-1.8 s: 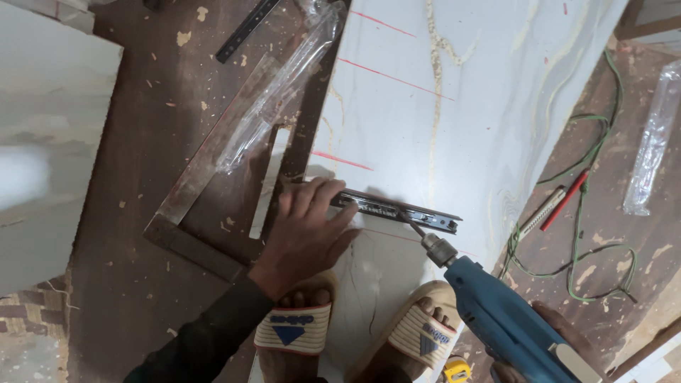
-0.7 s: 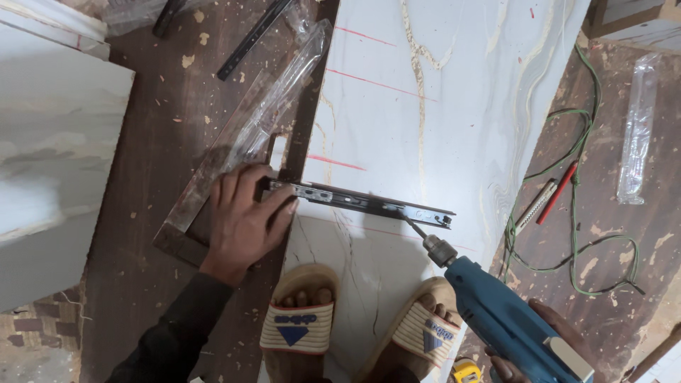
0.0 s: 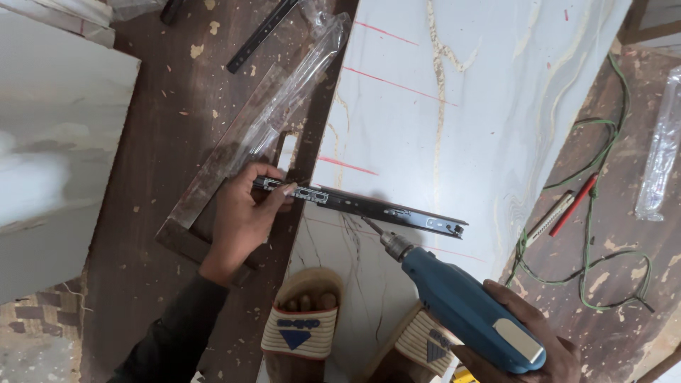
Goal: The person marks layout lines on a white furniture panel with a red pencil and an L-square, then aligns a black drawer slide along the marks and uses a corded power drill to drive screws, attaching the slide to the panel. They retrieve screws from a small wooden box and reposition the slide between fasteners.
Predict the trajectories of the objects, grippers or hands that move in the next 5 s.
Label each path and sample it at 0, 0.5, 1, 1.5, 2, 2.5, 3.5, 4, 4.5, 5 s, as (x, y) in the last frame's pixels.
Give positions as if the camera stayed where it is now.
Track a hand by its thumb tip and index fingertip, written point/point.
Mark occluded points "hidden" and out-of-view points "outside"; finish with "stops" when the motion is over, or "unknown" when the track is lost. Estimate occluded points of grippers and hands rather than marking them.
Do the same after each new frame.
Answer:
blue corded power drill: (460, 303) (450, 293) (447, 292) (450, 290) (412, 291) (407, 288) (499, 300) (512, 287) (520, 218) (512, 206)
black drawer slide: (367, 209) (363, 200) (360, 200) (360, 200) (356, 196) (354, 195) (394, 224) (406, 227) stops
small white laminated wood strip: (286, 155) (286, 155) (286, 155) (286, 155) (286, 155) (286, 155) (286, 155) (286, 155) (276, 140) (341, 91)
left hand: (289, 185)/(283, 178) (287, 187)/(281, 179) (288, 186)/(281, 178) (288, 186)/(282, 177) (291, 186)/(283, 179) (290, 185)/(283, 178) (323, 205)/(306, 177) (290, 203)/(292, 185) (279, 165)/(268, 154) (329, 122)/(322, 100)
right hand: (461, 344)/(497, 286) (448, 328)/(480, 269) (445, 327)/(475, 268) (447, 323)/(475, 266) (448, 320)/(418, 268) (427, 320)/(401, 261) (510, 341)/(527, 307) (531, 321)/(526, 290) (556, 235)/(534, 230) (545, 218)/(543, 219)

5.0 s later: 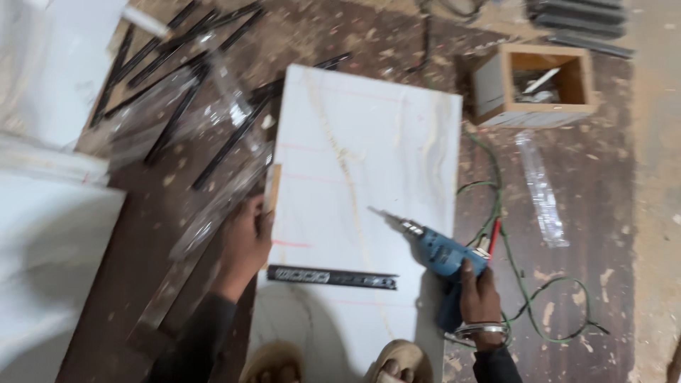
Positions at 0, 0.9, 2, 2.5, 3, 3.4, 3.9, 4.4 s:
blue corded power drill: (447, 259) (418, 213) (450, 222) (480, 222) stops
small white laminated wood strip: (273, 191) (272, 177) (275, 178) (265, 184) hidden hidden hidden hidden
left hand: (271, 215)/(264, 200) (274, 192)/(265, 178) (277, 202)/(265, 195) (265, 200)/(254, 198) (429, 129)/(430, 118) (412, 148)/(427, 129) (417, 143)/(430, 123) (421, 139)/(430, 120)
right hand: (467, 262)/(473, 265) (402, 208)/(408, 189) (431, 230)/(443, 197) (466, 196)/(475, 173) (588, 60)/(599, 47) (559, 46)/(562, 24) (548, 51)/(550, 48) (543, 80)/(552, 77)

